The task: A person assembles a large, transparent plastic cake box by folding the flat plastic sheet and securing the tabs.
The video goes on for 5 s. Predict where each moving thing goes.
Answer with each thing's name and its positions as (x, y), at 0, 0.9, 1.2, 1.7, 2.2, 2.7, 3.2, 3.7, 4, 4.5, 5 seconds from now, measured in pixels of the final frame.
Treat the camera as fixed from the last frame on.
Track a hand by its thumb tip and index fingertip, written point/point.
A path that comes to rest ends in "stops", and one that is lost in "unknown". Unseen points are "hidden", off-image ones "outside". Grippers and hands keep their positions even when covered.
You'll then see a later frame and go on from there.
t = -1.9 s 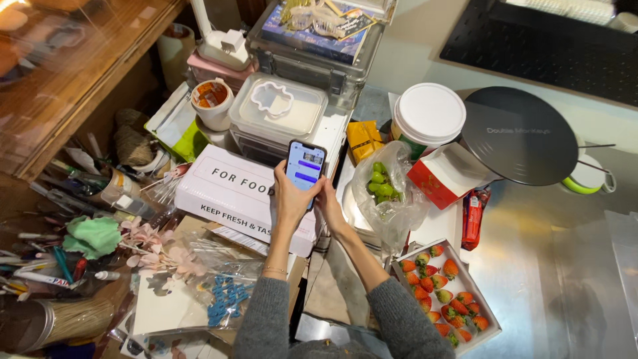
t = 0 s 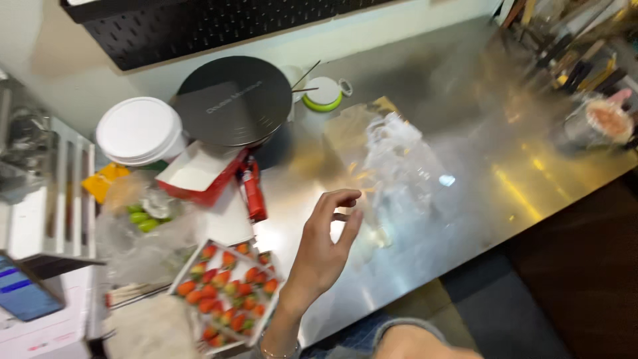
transparent plastic cake box: (384, 175) (365, 196) (375, 193) (388, 194) (396, 172) (387, 167) (399, 153) (384, 148) (387, 143) (380, 136) (383, 125)
thin protective plastic film: (399, 165) (344, 194) (358, 216) (350, 205) (367, 217) (368, 204) (376, 199) (379, 212) (358, 195) (355, 196) (359, 232)
left hand: (347, 211)/(353, 197) (362, 140)/(362, 134) (427, 137)/(403, 129) (361, 122)/(364, 128) (420, 163)/(405, 173) (394, 161)/(393, 165) (396, 158)/(402, 156) (386, 171)/(355, 154) (410, 172)/(410, 152) (412, 174)/(416, 169) (409, 197)/(399, 196)

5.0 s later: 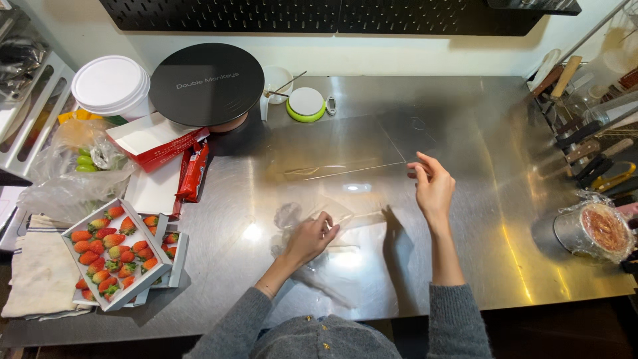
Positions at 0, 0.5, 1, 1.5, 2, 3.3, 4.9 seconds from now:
transparent plastic cake box: (344, 150) (358, 219) (357, 216) (345, 214) (413, 182) (381, 144) (381, 144)
thin protective plastic film: (304, 249) (296, 236) (299, 229) (267, 204) (245, 230) (499, 347) outside
left hand: (338, 230)/(330, 226) (302, 173)/(288, 170) (296, 153)/(299, 154) (222, 132)/(229, 137) (239, 168)/(249, 169) outside outside
right hand: (418, 170)/(417, 155) (402, 252)/(403, 238) (325, 159)/(325, 113) (377, 151)/(362, 143) (465, 104)/(455, 95) outside unknown

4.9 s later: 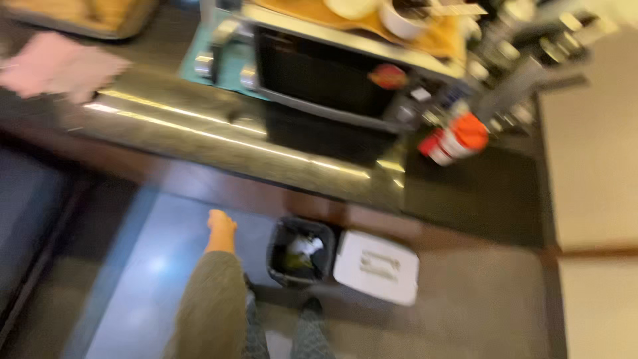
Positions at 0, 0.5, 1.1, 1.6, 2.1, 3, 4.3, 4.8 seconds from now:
left hand: (233, 226)/(231, 212) (94, 295)/(92, 236) outside outside outside outside unknown

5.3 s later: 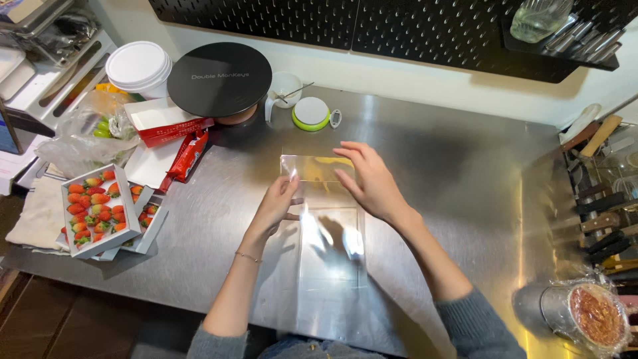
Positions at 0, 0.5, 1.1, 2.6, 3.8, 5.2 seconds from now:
transparent plastic cake box: (324, 239) (340, 255) (347, 248) (336, 256) (320, 294) (333, 254)
left hand: (297, 176)/(296, 177) (337, 191)/(338, 180) (338, 180)/(340, 183) (336, 198)/(339, 204) (353, 212)/(344, 227) (325, 187)/(333, 191)
right hand: (341, 173)/(340, 153) (343, 193)/(354, 189) (432, 136)/(425, 119) (360, 201)/(360, 214) (352, 166)/(336, 173) (350, 195)/(346, 194)

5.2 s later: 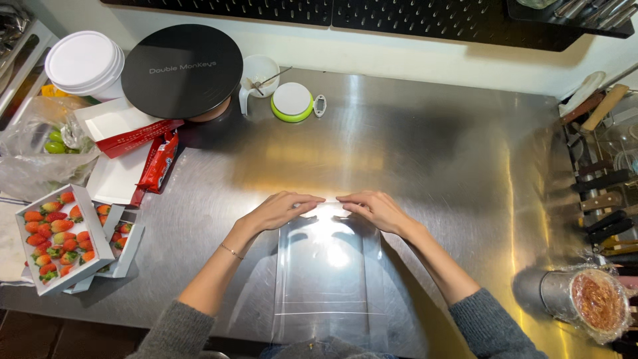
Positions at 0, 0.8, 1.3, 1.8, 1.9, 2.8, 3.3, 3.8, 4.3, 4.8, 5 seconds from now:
transparent plastic cake box: (329, 274) (323, 264) (382, 277) (313, 222) (309, 219) (305, 257) (329, 243) (331, 236) (334, 221) (326, 219) (322, 226)
left hand: (315, 201)/(324, 201) (251, 177)/(277, 181) (313, 218)/(321, 233) (286, 204)/(290, 207) (275, 203)/(281, 206) (277, 227)/(284, 235) (276, 223)/(289, 231) (276, 221)/(295, 229) (286, 224)/(306, 229) (292, 216)/(286, 213) (296, 218)/(295, 215)
right hand: (344, 204)/(339, 200) (379, 219)/(381, 177) (425, 217)/(374, 148) (339, 191)/(339, 170) (332, 185)/(334, 173) (331, 208)/(337, 193) (321, 220)/(327, 216) (337, 228)/(334, 227) (344, 223)/(342, 225) (366, 191)/(359, 195) (365, 195)/(359, 197)

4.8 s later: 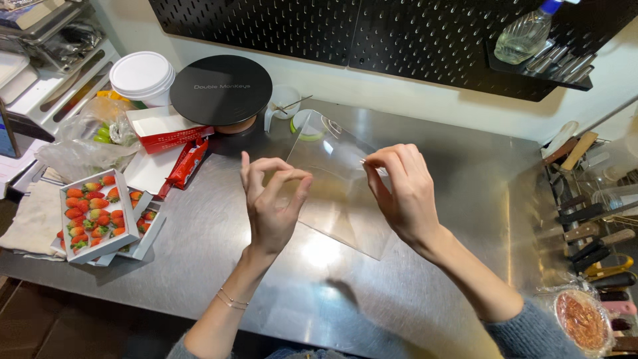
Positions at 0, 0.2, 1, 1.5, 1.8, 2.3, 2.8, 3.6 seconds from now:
transparent plastic cake box: (339, 184) (336, 187) (360, 145) (354, 138) (357, 130) (353, 187) (320, 191) (306, 190)
left hand: (312, 179)/(308, 179) (317, 177)/(316, 177) (308, 135)/(310, 135) (308, 126)/(312, 126) (315, 134)/(319, 130) (336, 216)/(331, 208) (335, 260)/(330, 250) (281, 197)/(292, 201)
right hand: (371, 166)/(366, 166) (370, 167)/(366, 166) (354, 147)/(349, 145) (352, 141)/(346, 149) (364, 153)/(351, 150) (362, 219)/(353, 214) (358, 237)/(356, 232) (356, 219)/(357, 215)

